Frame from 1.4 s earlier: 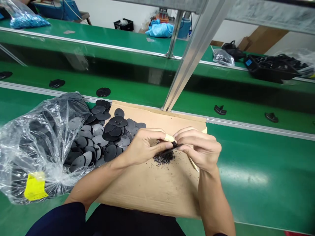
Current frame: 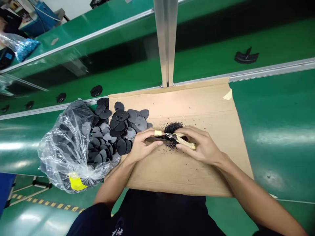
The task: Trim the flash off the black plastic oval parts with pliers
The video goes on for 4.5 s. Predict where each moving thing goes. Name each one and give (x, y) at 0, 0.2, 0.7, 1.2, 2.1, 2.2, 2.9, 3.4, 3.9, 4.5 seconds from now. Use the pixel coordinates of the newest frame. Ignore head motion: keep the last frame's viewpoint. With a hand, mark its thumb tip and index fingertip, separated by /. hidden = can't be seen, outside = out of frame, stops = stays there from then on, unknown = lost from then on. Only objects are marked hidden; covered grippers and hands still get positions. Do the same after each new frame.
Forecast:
cream-handled cutting pliers: (180, 139) (180, 141) (181, 142) (185, 141) (177, 157) (180, 160) (186, 144) (185, 144) (186, 144) (188, 143)
black plastic oval assembly: (165, 138) (165, 139) (162, 140) (166, 142) (172, 144) (172, 144) (170, 144) (170, 145) (171, 146) (173, 143)
left hand: (163, 140)/(164, 135) (165, 141)/(165, 136) (167, 142)/(168, 137) (169, 146)/(172, 137) (166, 143)/(174, 138) (164, 143)/(175, 138) (166, 144)/(172, 138) (166, 145)/(172, 138) (167, 147)/(173, 140) (172, 145)/(175, 137)
right hand: (176, 143)/(174, 133) (175, 145)/(172, 134) (178, 143)/(173, 134) (182, 141)/(179, 134) (180, 150)/(174, 146) (180, 153)/(174, 147) (183, 141)/(178, 133) (184, 140)/(180, 133) (187, 139)/(183, 136) (186, 143)/(182, 137)

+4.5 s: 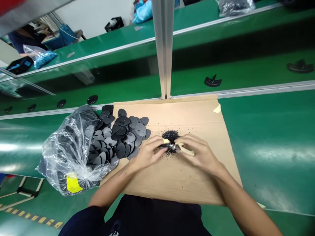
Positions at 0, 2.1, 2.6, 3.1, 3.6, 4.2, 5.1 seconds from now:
cream-handled cutting pliers: (181, 149) (210, 127) stops
black plastic oval assembly: (167, 147) (111, 95) stops
black curved plastic part with stem: (213, 81) (209, 71) (223, 73) (152, 121) (158, 109) (159, 112) (149, 117)
black plastic oval disc: hidden hidden (144, 136) (142, 115) (158, 113) (160, 116) (159, 120)
left hand: (166, 149)/(169, 142) (131, 148)/(130, 148) (142, 135)/(143, 138) (137, 112)/(143, 111) (147, 113)/(158, 111) (149, 115)/(160, 111) (157, 119)/(159, 114)
right hand: (179, 147)/(176, 142) (205, 67)/(208, 64) (221, 71)/(222, 67) (153, 118)/(151, 110) (161, 111)/(161, 104) (159, 115)/(160, 106) (155, 120)/(166, 119)

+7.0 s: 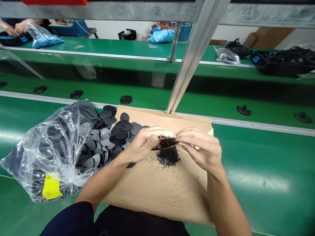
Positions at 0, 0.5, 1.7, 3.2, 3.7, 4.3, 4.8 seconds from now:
cream-handled cutting pliers: hidden hidden hidden hidden (200, 151) (196, 139) (175, 157)
black curved plastic part with stem: (166, 144) (166, 152) (167, 154) (170, 148) (159, 148) (157, 153) (159, 152)
black plastic oval disc: (166, 146) (166, 154) (167, 155) (170, 150) (159, 149) (156, 154) (159, 153)
left hand: (164, 141)/(177, 140) (175, 147)/(173, 147) (173, 146)/(173, 147) (176, 161)/(181, 145) (161, 146)/(162, 141) (154, 154)/(158, 147) (161, 155)/(164, 149)
right hand: (177, 141)/(173, 141) (178, 144)/(173, 146) (176, 147)/(175, 145) (183, 148)/(178, 154) (195, 156)/(199, 142) (196, 142)/(191, 137) (172, 160)/(172, 148)

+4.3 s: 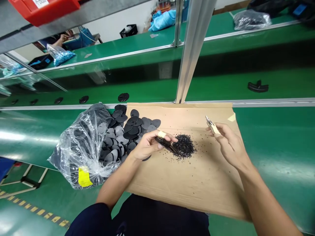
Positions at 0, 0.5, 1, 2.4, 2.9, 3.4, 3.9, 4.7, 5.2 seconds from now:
cream-handled cutting pliers: (214, 128) (190, 149) (191, 152) (199, 153) (191, 154) (191, 155) (193, 152) (198, 157) (212, 132)
black curved plastic part with stem: (167, 145) (171, 146) (172, 148) (173, 153) (176, 155) (176, 156) (175, 153) (179, 153) (158, 92)
black plastic oval disc: (167, 146) (171, 147) (172, 149) (174, 155) (176, 157) (176, 157) (175, 154) (179, 154) (158, 92)
left hand: (164, 146)/(168, 139) (174, 148)/(176, 142) (174, 149)/(179, 142) (174, 148)/(179, 145) (178, 152)/(179, 149) (176, 155)/(181, 148) (176, 154)/(178, 149) (182, 150)/(182, 153) (157, 90)/(158, 91)
right hand: (213, 131)/(207, 126) (186, 152)/(185, 140) (186, 151)/(185, 141) (193, 152)/(192, 142) (189, 150)/(189, 144) (194, 150)/(189, 146) (195, 149)/(191, 146) (196, 154)/(190, 150) (210, 133)/(210, 127)

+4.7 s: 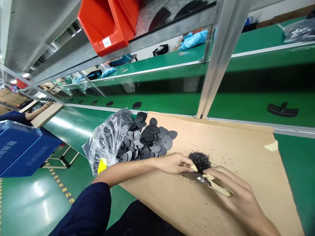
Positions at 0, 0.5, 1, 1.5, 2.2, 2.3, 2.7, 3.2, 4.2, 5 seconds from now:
cream-handled cutting pliers: (213, 183) (238, 160) (234, 159) (237, 161) (251, 165) stops
black curved plastic part with stem: (191, 173) (178, 106) (166, 109) stops
black plastic oval disc: (191, 174) (178, 106) (166, 109) stops
black plastic oval disc: hidden hidden hidden (169, 134) (239, 167) (248, 167) (230, 167) (225, 166) (211, 139) (198, 136)
black curved plastic part with stem: (283, 110) (283, 110) (283, 110) (283, 110) (283, 110) (283, 110) (281, 119) (269, 122) (184, 138) (181, 134)
left hand: (195, 170)/(195, 174) (177, 104)/(178, 106) unknown
right hand: (210, 179)/(203, 172) (233, 159)/(235, 153) (232, 159)/(233, 152) (232, 160)/(235, 153) (236, 164)/(233, 154) (244, 163)/(240, 157) (230, 168)/(223, 163) (230, 169)/(223, 169) (213, 135)/(216, 135) (201, 127)/(205, 132)

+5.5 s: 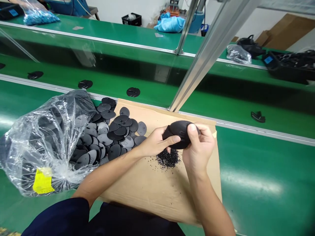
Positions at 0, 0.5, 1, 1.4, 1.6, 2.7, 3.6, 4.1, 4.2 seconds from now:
black plastic oval disc: (181, 133) (176, 133) (174, 131) (174, 132) (172, 132) (174, 146) (179, 149) (180, 159) (179, 159)
black curved plastic part with stem: (171, 136) (170, 135) (173, 129) (174, 130) (173, 129) (175, 144) (179, 148) (181, 159) (176, 161)
left hand: (183, 134)/(180, 135) (181, 132)/(181, 128) (175, 130)/(178, 129) (176, 130)/(175, 113) (175, 130)/(175, 113) (181, 153)/(185, 137) (183, 154)/(191, 141) (179, 152)/(185, 152) (181, 153)/(183, 151)
right hand: (192, 122)/(190, 128) (182, 124)/(183, 128) (180, 132)/(181, 132) (179, 131)/(186, 143) (179, 131)/(183, 142) (181, 145)/(173, 141) (185, 149)/(176, 146) (185, 154)/(178, 152) (185, 155)/(180, 148)

